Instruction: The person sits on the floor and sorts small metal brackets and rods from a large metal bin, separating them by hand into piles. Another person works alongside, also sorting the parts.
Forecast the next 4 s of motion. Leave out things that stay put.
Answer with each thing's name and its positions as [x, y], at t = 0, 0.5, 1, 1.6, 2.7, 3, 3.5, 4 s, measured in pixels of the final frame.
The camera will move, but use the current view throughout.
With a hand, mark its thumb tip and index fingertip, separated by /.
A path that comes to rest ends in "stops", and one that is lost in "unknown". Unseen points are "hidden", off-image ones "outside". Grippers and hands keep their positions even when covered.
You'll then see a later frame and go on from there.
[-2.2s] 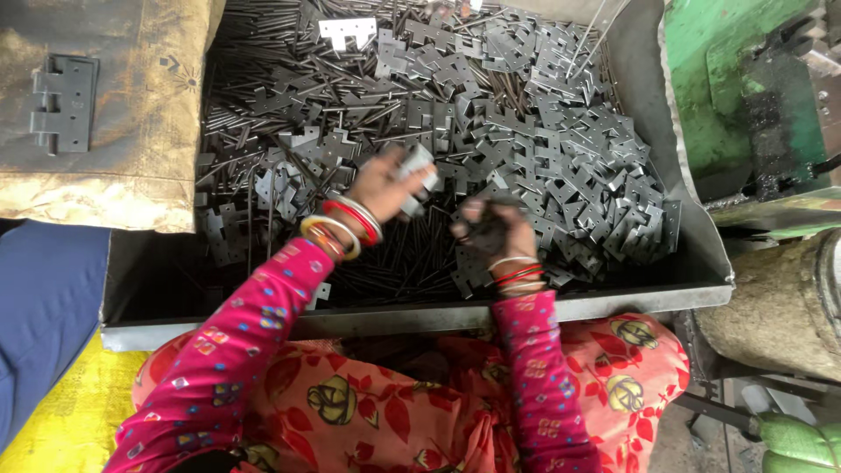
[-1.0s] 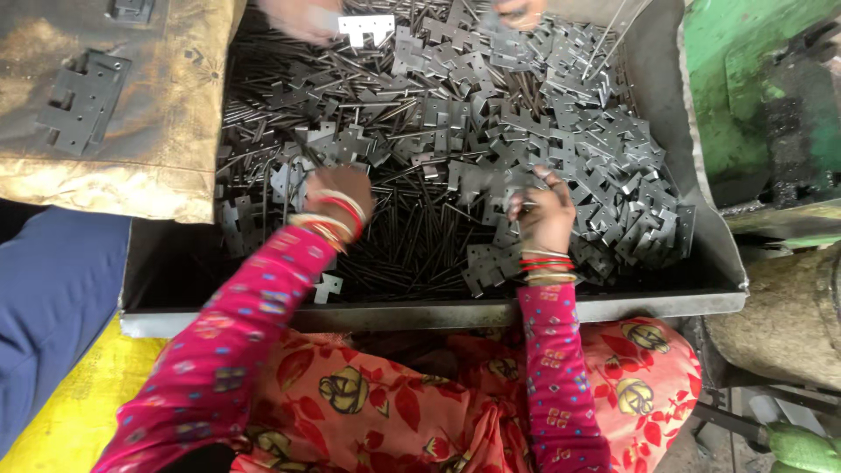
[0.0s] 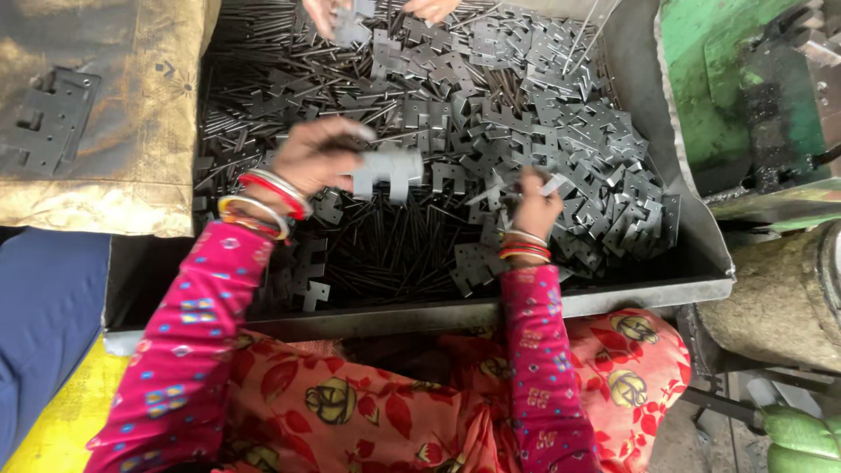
notched steel hinge leaf: [506, 194] [423, 209] [301, 99] [58, 115] [58, 115] [58, 115] hidden hidden
notched steel hinge leaf: [388, 171] [413, 203] [307, 95] [87, 118] [87, 118] [87, 118] hidden hidden
notched steel hinge leaf: hidden hidden hidden [484, 168] [453, 187] [507, 193] [449, 210] [111, 56]
notched steel hinge leaf: hidden hidden hidden hidden [326, 150] [346, 138] [439, 206] [111, 47]
left hand: [357, 165]/[368, 142] [407, 217]/[402, 191] [291, 125]/[285, 106] [266, 118]/[246, 114] [340, 171]/[310, 135] [353, 155]/[343, 143] [440, 216]/[435, 199] [101, 77]/[80, 87]
right hand: [529, 175]/[523, 175] [442, 181]/[414, 193] [459, 176]/[468, 161] [511, 192]/[507, 173] [442, 187]/[453, 177] [508, 181]/[512, 179] [470, 175]/[434, 192] [480, 163]/[492, 165]

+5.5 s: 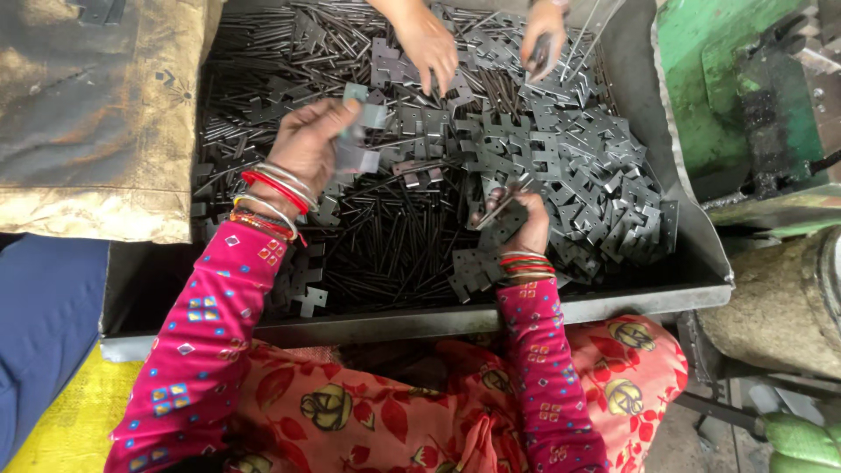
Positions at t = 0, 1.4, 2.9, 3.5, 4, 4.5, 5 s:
notched steel hinge leaf: [357, 131] [61, 121] hidden hidden hidden hidden hidden
notched steel hinge leaf: [502, 223] [29, 120] hidden hidden hidden hidden hidden
notched steel hinge leaf: hidden [505, 207] [508, 216] [419, 159] [106, 30] [70, 119] [70, 119]
notched steel hinge leaf: hidden hidden [385, 149] [440, 157] [119, 36] [100, 122] [100, 122]
notched steel hinge leaf: hidden hidden hidden hidden hidden [506, 181] [483, 214]
left hand: [354, 103]/[360, 108] [312, 141]/[305, 130] [347, 189]/[329, 185] [387, 171]/[391, 153] [113, 113]/[94, 95] [343, 176]/[337, 177] [343, 182]/[334, 171]
right hand: [518, 194]/[505, 189] [532, 176]/[515, 182] [502, 188]/[485, 183] [476, 185]/[499, 176] [468, 191]/[476, 181] [542, 177]/[537, 177] [520, 184]/[474, 198]

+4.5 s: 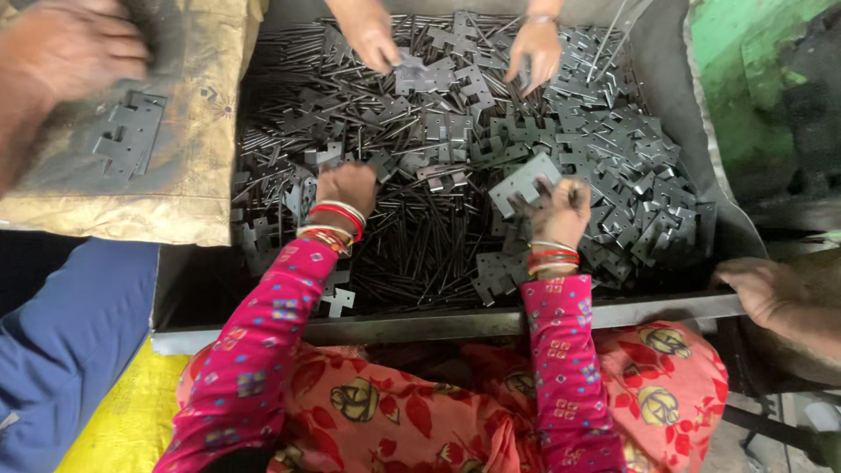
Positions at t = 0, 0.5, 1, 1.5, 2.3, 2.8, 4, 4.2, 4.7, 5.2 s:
notched steel hinge leaf: [526, 184] [503, 217] [471, 215] [467, 220] [141, 106] [109, 130] hidden hidden hidden hidden
notched steel hinge leaf: hidden [361, 205] [375, 181] [450, 212] [145, 103] [132, 134] hidden hidden hidden hidden
notched steel hinge leaf: hidden hidden hidden hidden hidden [562, 165] [493, 221] [441, 222] [424, 183] [419, 179]
notched steel hinge leaf: hidden hidden hidden hidden hidden hidden [347, 140] [423, 185] [430, 181] [425, 177]
left hand: [365, 181]/[359, 182] [365, 187]/[357, 176] [391, 154]/[390, 148] [456, 225]/[446, 202] [155, 103]/[110, 89] [369, 188]/[369, 189] [376, 155]/[381, 136] [437, 211]/[427, 186] [422, 193]/[426, 172] [386, 199]/[400, 171]
right hand: [562, 179]/[557, 179] [539, 186]/[493, 201] [454, 219]/[464, 216] [488, 202]/[460, 207] [525, 187]/[539, 180] [573, 199]/[565, 179] [511, 193]/[497, 192] [475, 195]/[456, 193] [512, 197]/[535, 184] [533, 173]/[543, 170]

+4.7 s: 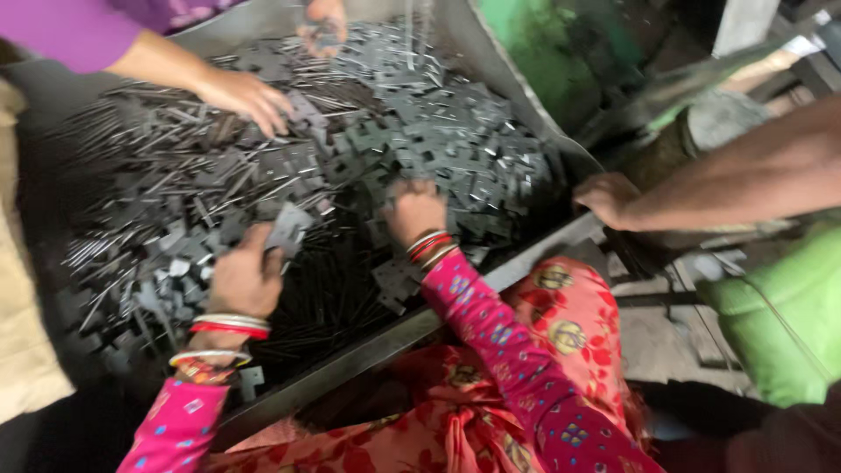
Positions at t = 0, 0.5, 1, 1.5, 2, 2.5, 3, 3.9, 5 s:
notched steel hinge leaf: [286, 233] [274, 233] outside outside hidden hidden hidden hidden hidden
notched steel hinge leaf: [292, 227] [280, 229] outside outside hidden hidden hidden hidden hidden
notched steel hinge leaf: hidden hidden [371, 204] [402, 216] [300, 238] [340, 214] [286, 226] [33, 187] outside
left hand: [277, 250]/[273, 227] [237, 274]/[239, 241] outside [180, 252]/[174, 243] [229, 222]/[214, 228] [289, 227]/[278, 221] [284, 245]/[275, 225] [19, 252]/[11, 235] [178, 260]/[174, 258]
right hand: [381, 211]/[397, 190] [392, 180]/[400, 173] [393, 181]/[392, 186] [411, 178]/[395, 194] [310, 244]/[311, 231] [334, 195]/[330, 196] [286, 232]/[281, 225] [367, 185]/[380, 181] [381, 184]/[370, 187]

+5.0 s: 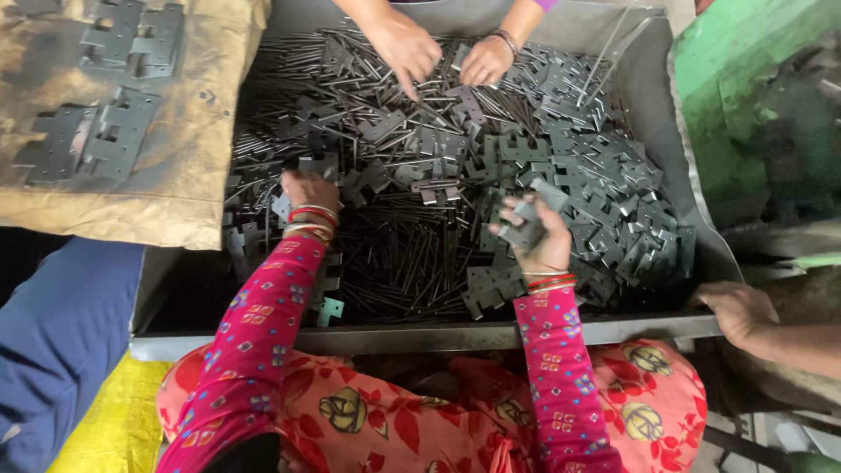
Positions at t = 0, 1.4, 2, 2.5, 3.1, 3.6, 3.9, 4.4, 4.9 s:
notched steel hinge leaf: [530, 217] [423, 186] [43, 94] [25, 143] [25, 143] hidden hidden hidden hidden
notched steel hinge leaf: hidden hidden [506, 218] [468, 234] [465, 232] [493, 221] [471, 239] [414, 209] [412, 190]
notched steel hinge leaf: hidden hidden hidden hidden [320, 166] [368, 175] [376, 206] [418, 205] [415, 187]
left hand: [326, 195]/[323, 192] [405, 202]/[409, 182] [25, 129]/[3, 113] [319, 162]/[310, 163] [339, 214]/[337, 182] [346, 141]/[359, 115] [380, 167]/[383, 168] [409, 216]/[414, 196] [396, 208]/[403, 183]
right hand: [542, 205]/[528, 202] [449, 225]/[468, 216] [482, 237]/[506, 235] [477, 228]/[475, 228] [449, 234]/[464, 230] [473, 216]/[472, 218] [484, 212]/[469, 208] [465, 211]/[491, 203] [549, 202]/[542, 192]

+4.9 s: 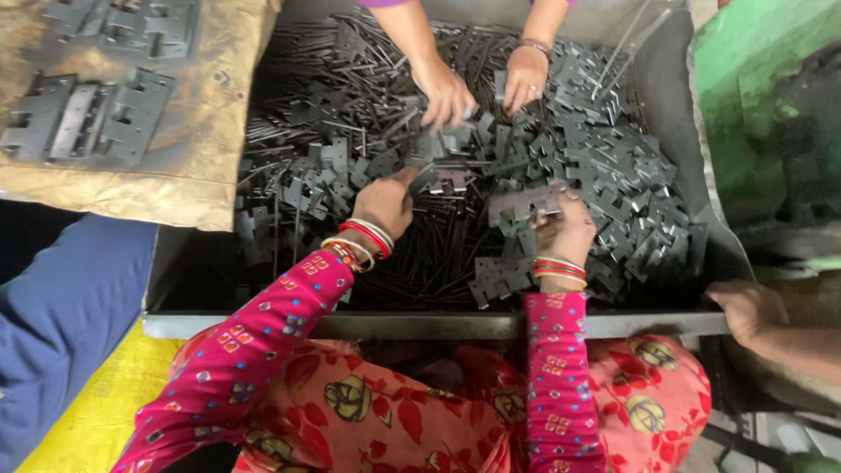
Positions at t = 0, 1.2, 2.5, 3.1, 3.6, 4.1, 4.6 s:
notched steel hinge leaf: [420, 179] [129, 118] [129, 118] hidden hidden hidden hidden
notched steel hinge leaf: [424, 176] [152, 123] [152, 123] hidden hidden hidden hidden
notched steel hinge leaf: [526, 206] [478, 181] [568, 227] [490, 230] [318, 100] [148, 131] [148, 131]
notched steel hinge leaf: hidden hidden [447, 195] [474, 217] [323, 92] [175, 132] [175, 132]
left hand: [406, 197]/[414, 171] [235, 103]/[213, 82] [411, 193]/[411, 187] [445, 231]/[444, 207] [293, 132]/[295, 114] [233, 109]/[203, 81] [353, 183]/[350, 184]
right hand: [563, 196]/[556, 185] [479, 194]/[490, 187] [565, 206]/[556, 204] [482, 220]/[464, 219] [513, 236]/[545, 225] [565, 209]/[558, 200] [594, 211]/[559, 219]

